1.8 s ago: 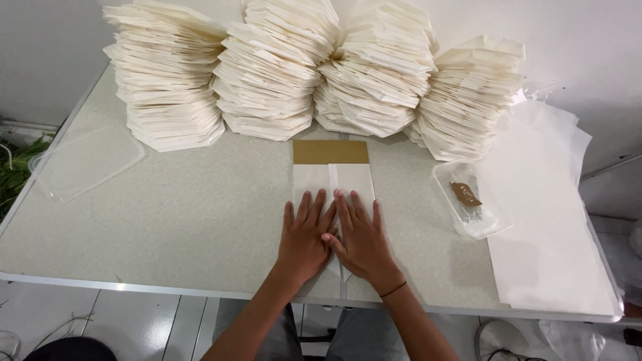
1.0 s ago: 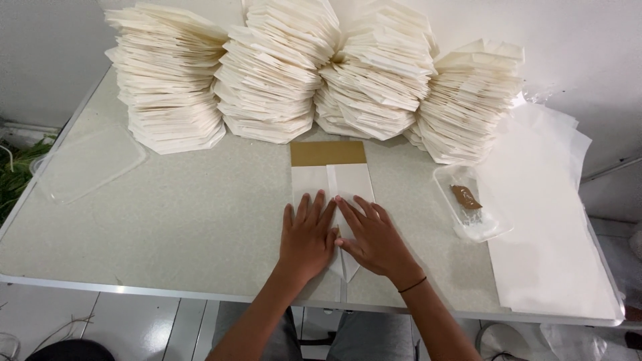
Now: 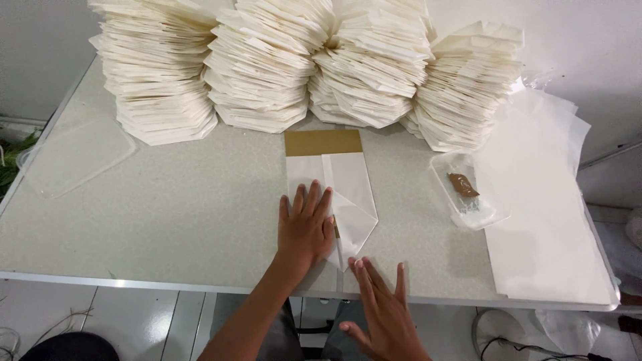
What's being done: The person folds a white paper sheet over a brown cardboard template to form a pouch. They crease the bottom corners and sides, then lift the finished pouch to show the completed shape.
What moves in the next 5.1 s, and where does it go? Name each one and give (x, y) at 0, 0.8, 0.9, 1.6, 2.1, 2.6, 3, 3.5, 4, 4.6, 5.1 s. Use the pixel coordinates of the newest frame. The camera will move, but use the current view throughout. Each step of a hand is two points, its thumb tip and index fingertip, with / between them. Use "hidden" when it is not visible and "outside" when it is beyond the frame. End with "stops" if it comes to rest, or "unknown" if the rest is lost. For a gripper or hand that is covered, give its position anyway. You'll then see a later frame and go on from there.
white paper pouch: (334, 204) (332, 200) (334, 200) (337, 201) (337, 200) (337, 201) (337, 210) (336, 223) (336, 226) stops
brown cardboard template: (323, 142) (323, 142) (323, 142) (323, 142) (323, 142) (323, 142) (344, 146) (338, 157) (330, 162) stops
left hand: (331, 218)/(328, 190) (337, 217)/(325, 191) (336, 217)/(328, 193) (310, 227)/(312, 203) (323, 264)/(312, 229) (344, 298)/(341, 264) (334, 297)/(335, 267) (331, 290)/(333, 283) (328, 280)/(330, 280) stops
right hand: (335, 323)/(357, 263) (341, 210)/(330, 183) (342, 210)/(334, 180) (345, 210)/(340, 178) (347, 207)/(344, 176) (348, 208)/(345, 176) (346, 221)/(341, 191) (342, 238)/(341, 201) (351, 301)/(353, 265) (352, 284)/(347, 276) (348, 286)/(343, 279)

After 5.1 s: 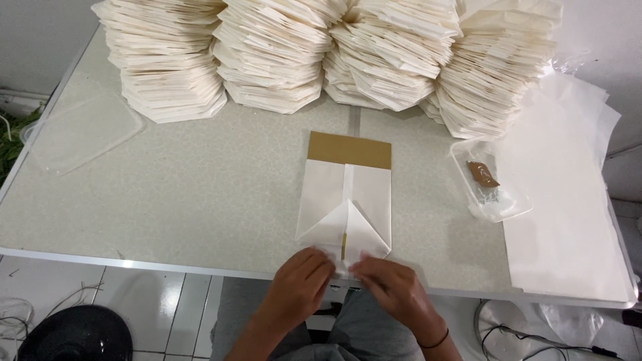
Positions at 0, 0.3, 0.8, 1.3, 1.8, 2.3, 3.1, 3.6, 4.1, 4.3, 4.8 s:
brown cardboard template: (349, 150) (352, 148) (347, 150) (348, 150) (346, 151) (350, 156) (351, 153) (343, 152) stops
left hand: (334, 272)/(335, 269) (333, 260)/(330, 265) (334, 277)/(334, 273) (329, 262)/(331, 265) (332, 277)/(331, 279) (332, 277)/(331, 280) (331, 255)/(325, 252) (334, 251)/(323, 238) (331, 249)/(322, 232) (331, 249)/(321, 231) (330, 249)/(319, 208)
right hand: (358, 278)/(353, 270) (351, 273)/(353, 241) (354, 282)/(346, 273) (352, 270)/(358, 231) (355, 288)/(351, 275) (360, 286)/(357, 279) (349, 256)/(379, 221) (344, 253)/(377, 213) (342, 270)/(344, 251) (350, 265)/(349, 247) (341, 247)/(368, 200)

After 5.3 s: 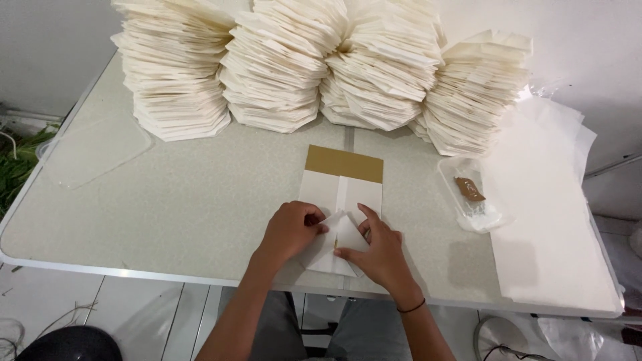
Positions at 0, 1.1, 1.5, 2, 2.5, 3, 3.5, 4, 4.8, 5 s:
left hand: (325, 230)/(325, 221) (330, 239)/(336, 236) (329, 244)/(338, 241) (329, 250)/(339, 243) (329, 238)/(337, 232) (327, 229)/(327, 216) (321, 226)/(328, 220) (327, 238)/(336, 237) (331, 248)/(339, 248) (341, 244)/(341, 232)
right hand: (337, 251)/(360, 206) (342, 264)/(350, 231) (341, 258)/(349, 223) (351, 258)/(339, 246) (348, 252)/(350, 213) (361, 233)/(361, 204) (363, 234)/(362, 201) (342, 271)/(355, 216) (343, 263)/(340, 231) (341, 254)/(334, 231)

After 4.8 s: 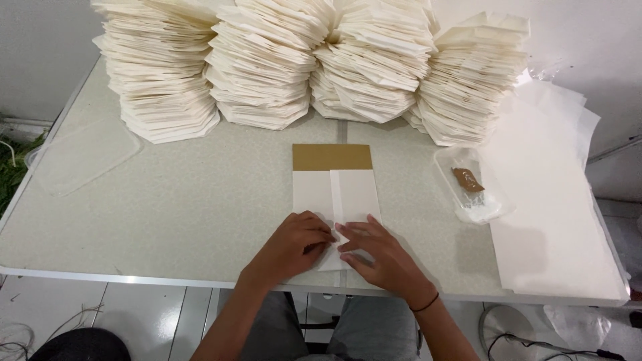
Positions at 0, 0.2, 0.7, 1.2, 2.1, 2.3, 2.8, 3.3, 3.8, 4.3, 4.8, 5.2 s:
brown cardboard template: (332, 157) (332, 158) (332, 157) (336, 149) (341, 151) (342, 151) (343, 151) (343, 150) (344, 150) (342, 149) (348, 152) (348, 152)
left hand: (328, 245)/(337, 245) (338, 240)/(338, 228) (336, 240)/(335, 226) (333, 277)/(333, 238) (332, 260)/(338, 250) (330, 256)/(337, 248) (325, 263)/(335, 252) (326, 271)/(334, 248) (316, 275)/(327, 249) stops
right hand: (341, 260)/(337, 227) (339, 251)/(331, 228) (338, 248)/(329, 195) (343, 281)/(349, 243) (360, 269)/(394, 227) (361, 266)/(389, 232) (359, 274)/(362, 254) (361, 279)/(355, 262) (331, 287)/(331, 257) (387, 268)/(389, 242) (373, 278)/(378, 249) (377, 263)/(410, 235)

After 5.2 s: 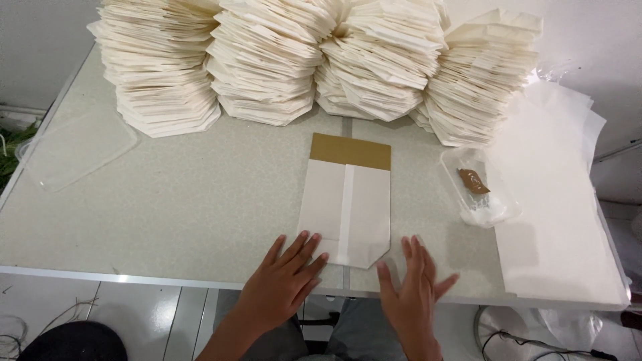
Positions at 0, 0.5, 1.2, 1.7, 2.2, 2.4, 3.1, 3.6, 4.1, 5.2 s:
white paper pouch: (346, 214) (351, 215) (356, 98) (357, 104) (360, 104) (361, 107) (359, 107) (360, 106) (357, 109) (347, 114)
brown cardboard template: (351, 151) (354, 139) (365, 1) (363, 9) (366, 12) (369, 18) (367, 15) (372, 14) (369, 19) (339, 42)
left hand: (318, 281)/(328, 255) (324, 279)/(322, 238) (343, 144)/(320, 113) (356, 157)/(322, 119) (342, 151)/(325, 121) (341, 151)/(322, 121) (350, 159)/(319, 116) (341, 156)/(318, 116) (332, 161)/(314, 117) (322, 144)/(316, 123)
right hand: (379, 267)/(413, 239) (385, 253)/(423, 230) (358, 143)/(376, 120) (355, 147)/(385, 117) (357, 152)/(383, 120) (352, 154)/(373, 126) (357, 157)/(380, 124) (362, 158)/(374, 142) (371, 163)/(373, 141) (379, 158)/(379, 144)

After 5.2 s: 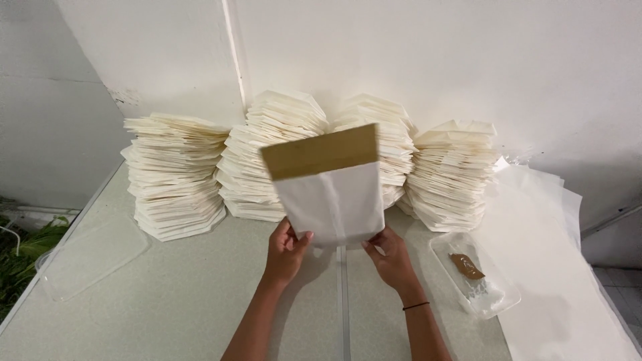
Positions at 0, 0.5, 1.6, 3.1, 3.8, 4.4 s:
white paper pouch: (332, 207) (319, 194) (330, 209) (430, 182) (362, 197) (352, 198)
brown cardboard template: (321, 152) (276, 148) (270, 190) (331, 276) (338, 299) (338, 299)
left hand: (311, 234)/(306, 215) (312, 233)/(304, 222) (273, 215)/(263, 207) (282, 243)/(282, 229) (333, 256)/(337, 260) (330, 249)/(318, 226)
right hand: (364, 243)/(363, 230) (347, 241)/(363, 216) (381, 229)/(400, 211) (444, 234)/(457, 222) (357, 247)/(381, 221) (346, 253)/(363, 227)

